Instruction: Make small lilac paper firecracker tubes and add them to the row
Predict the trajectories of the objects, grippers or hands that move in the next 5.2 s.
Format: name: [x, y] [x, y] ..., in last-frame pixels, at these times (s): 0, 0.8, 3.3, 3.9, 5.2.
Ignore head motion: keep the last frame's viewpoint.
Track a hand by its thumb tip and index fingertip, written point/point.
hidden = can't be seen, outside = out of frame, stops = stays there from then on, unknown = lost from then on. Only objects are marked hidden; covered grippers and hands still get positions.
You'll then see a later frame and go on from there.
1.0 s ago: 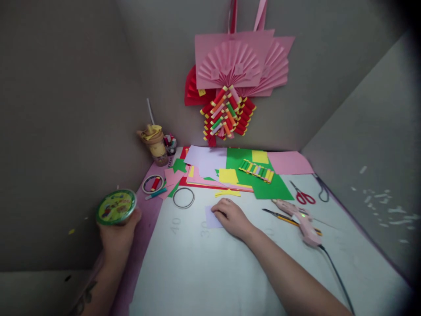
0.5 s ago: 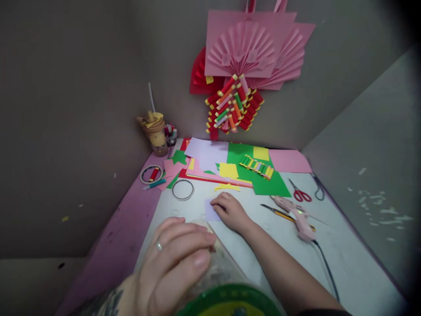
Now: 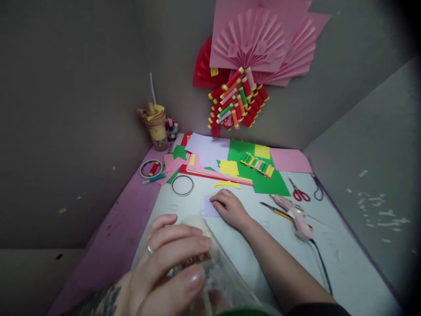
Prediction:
plastic drink cup with green lid: [217, 272] [211, 257] [118, 186] stops
thin roll of double-sided tape: [183, 185] [181, 185] [214, 180] [224, 173] [224, 181]
left hand: [202, 285]/[195, 284] [189, 265]/[207, 255] [134, 219]/[114, 214] [216, 184]/[216, 185] [216, 187]/[219, 186]
right hand: [214, 202]/[210, 202] [188, 194]/[186, 195] [228, 177]/[227, 177] [236, 178]/[235, 177] [227, 190]/[223, 185]

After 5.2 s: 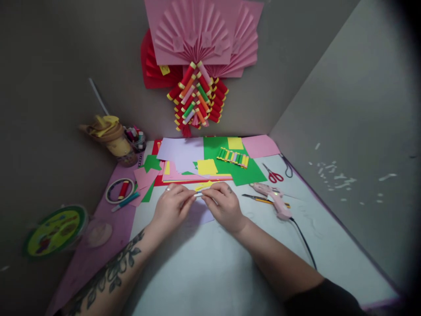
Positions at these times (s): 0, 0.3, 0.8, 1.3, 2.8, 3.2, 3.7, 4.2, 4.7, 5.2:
thin roll of double-sided tape: [197, 193] [197, 194] [195, 191] [192, 191] [200, 187] [200, 188] [186, 189] [161, 175] [158, 205] [158, 205]
small lilac paper square: [201, 213] [201, 213] [201, 213] [201, 213] [201, 213] [201, 213] [201, 213] [201, 213] [201, 213] [206, 204]
short white tape strip: hidden hidden hidden hidden hidden hidden hidden hidden [223, 200] [220, 209]
left hand: [194, 197]/[197, 195] [195, 199]/[198, 196] [196, 201]/[199, 197] [198, 204]/[200, 200] [197, 202]/[199, 203] [197, 203]/[199, 205] [188, 196]/[191, 202] [167, 188]/[169, 194] [200, 233]/[205, 216] [203, 207]/[204, 205]
right hand: [206, 197]/[201, 193] [206, 197]/[202, 197] [208, 196]/[202, 194] [208, 198]/[204, 197] [210, 185]/[209, 188] [216, 183]/[211, 181] [220, 180]/[220, 186] unknown

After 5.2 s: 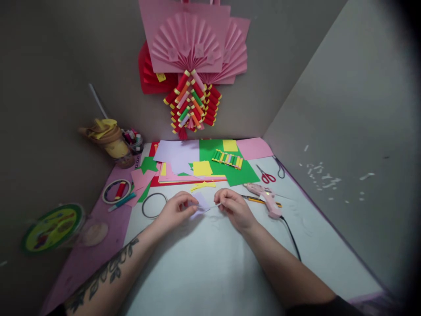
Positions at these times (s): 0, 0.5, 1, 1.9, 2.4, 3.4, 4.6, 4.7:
short white tape strip: [212, 207] [206, 203] [220, 194] [201, 213] stops
left hand: [197, 206]/[198, 204] [196, 207]/[197, 210] [189, 219]/[197, 206] [189, 217]/[195, 216] stops
right hand: [221, 202]/[224, 206] [207, 205]/[207, 201] [217, 197]/[219, 197] [195, 217]/[198, 220] stops

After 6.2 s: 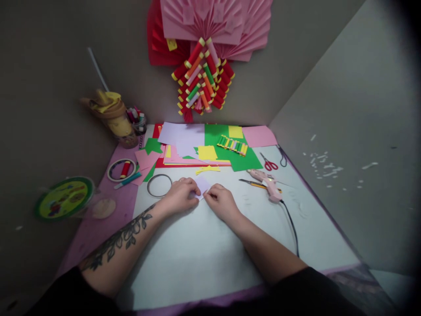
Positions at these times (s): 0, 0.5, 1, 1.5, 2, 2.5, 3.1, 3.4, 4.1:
short white tape strip: [203, 195] [205, 193] [205, 194] [205, 195] [207, 193] [210, 191] hidden hidden [218, 185]
left hand: [195, 200]/[200, 195] [195, 200]/[200, 196] [195, 200]/[199, 196] [195, 200]/[199, 196] [198, 199]/[207, 199] [199, 199]/[208, 199] [199, 198]/[207, 200] [198, 198]/[206, 200] [206, 187]/[190, 170]
right hand: [207, 194]/[206, 200] [209, 189]/[208, 190] [212, 189]/[211, 191] [213, 190]/[212, 192] [213, 190]/[212, 192] [216, 187]/[215, 190] [216, 188]/[216, 191] [216, 188]/[216, 191] [213, 188]/[220, 184]

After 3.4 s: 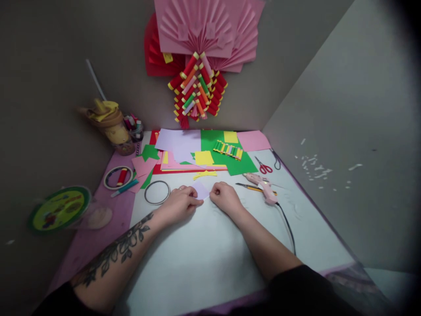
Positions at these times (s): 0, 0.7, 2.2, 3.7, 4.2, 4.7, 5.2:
small lilac paper square: [201, 191] [204, 183] [212, 178] [196, 197] stops
short white tape strip: hidden [213, 190] hidden [193, 190] stops
left hand: [196, 204]/[204, 205] [203, 192]/[188, 176] [197, 195]/[187, 179] unknown
right hand: [214, 193]/[214, 196] [210, 193]/[217, 189] [214, 188]/[215, 190] [198, 182]/[193, 183] [183, 165]/[180, 163] [179, 158]/[173, 146] [187, 157]/[182, 149]

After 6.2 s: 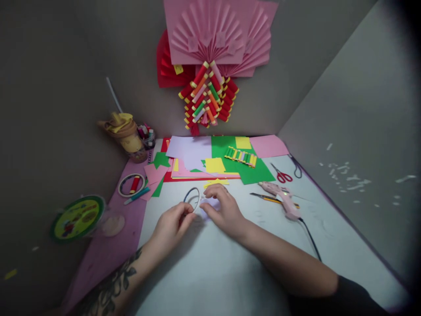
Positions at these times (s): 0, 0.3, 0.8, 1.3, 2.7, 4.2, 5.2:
thin roll of double-sided tape: [191, 200] [191, 202] [174, 190] [168, 198] stops
small lilac paper square: [206, 209] [206, 209] [206, 209] [206, 209] [213, 203] [213, 199] [213, 199]
short white tape strip: hidden hidden [190, 194] hidden [234, 198] [218, 204] [217, 203]
left hand: [193, 214]/[192, 216] [191, 214]/[194, 212] [173, 200]/[175, 200] [192, 217]/[199, 207] [216, 230]/[216, 209] [210, 213]/[216, 218] [210, 214]/[215, 217]
right hand: [204, 203]/[202, 198] [204, 199]/[202, 201] [219, 190]/[219, 195] [230, 215]/[232, 219] [233, 200]/[235, 201] [216, 211]/[218, 214] [215, 211]/[218, 214]

